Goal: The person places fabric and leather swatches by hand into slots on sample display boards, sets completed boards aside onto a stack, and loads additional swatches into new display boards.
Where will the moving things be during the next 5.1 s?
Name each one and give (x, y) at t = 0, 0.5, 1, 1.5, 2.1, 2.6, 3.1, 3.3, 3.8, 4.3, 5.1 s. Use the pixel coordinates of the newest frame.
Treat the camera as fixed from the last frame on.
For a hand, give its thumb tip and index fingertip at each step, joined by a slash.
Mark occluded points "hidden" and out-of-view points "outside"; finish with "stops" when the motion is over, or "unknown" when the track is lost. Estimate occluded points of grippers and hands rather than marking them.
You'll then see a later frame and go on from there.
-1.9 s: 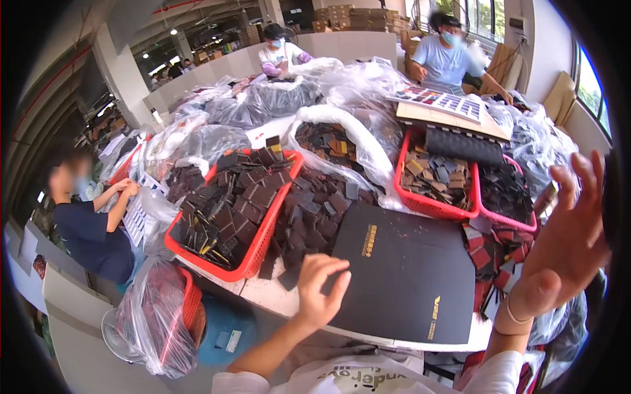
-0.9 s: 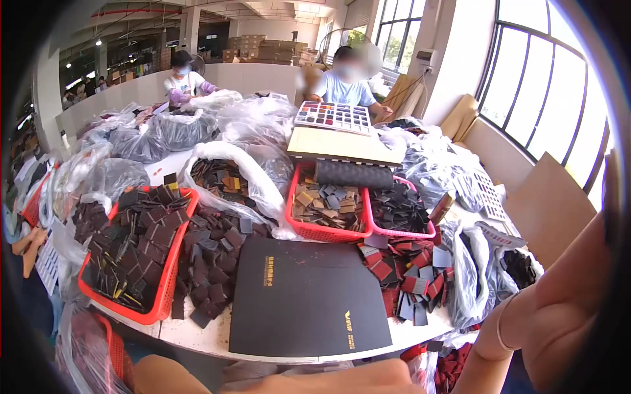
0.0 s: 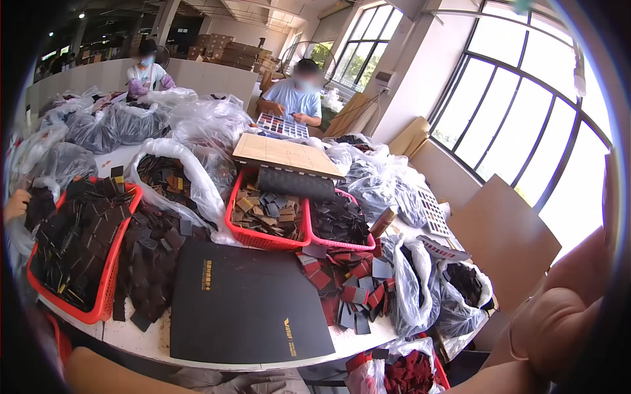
left hand: (410, 386)/(421, 366) (406, 390)/(416, 372) outside/(422, 389) unknown
right hand: (536, 328)/(588, 279) (528, 329)/(572, 290) (522, 322)/(556, 293) unknown

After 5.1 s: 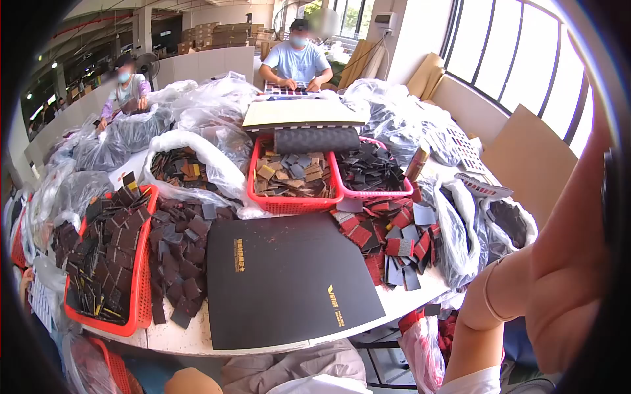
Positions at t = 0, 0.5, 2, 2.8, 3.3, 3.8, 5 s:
left hand: (432, 388)/(424, 372) (458, 374)/(454, 360) (257, 228)/(260, 225) (269, 234)/(267, 231) (270, 237)/(270, 234) (265, 235)/(266, 232) (265, 238)/(271, 233)

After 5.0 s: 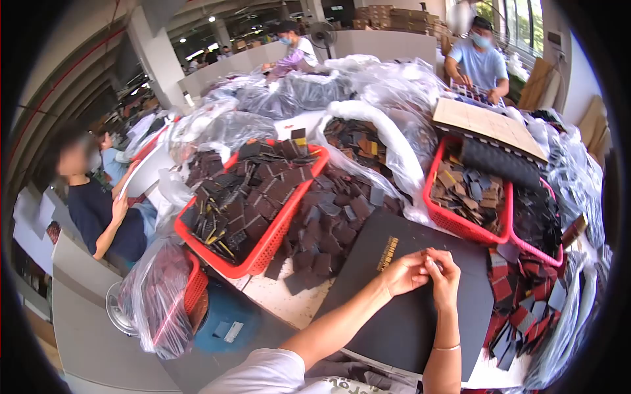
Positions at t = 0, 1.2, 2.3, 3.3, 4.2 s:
left hand: (424, 252)/(432, 251) (431, 256)/(434, 262) (429, 251)/(433, 247) (423, 245)/(425, 246) (417, 266)/(418, 255)
right hand: (428, 261)/(427, 257) (433, 258)/(434, 255) (436, 259)/(430, 253) (430, 259)/(426, 248) (451, 259)/(445, 276)

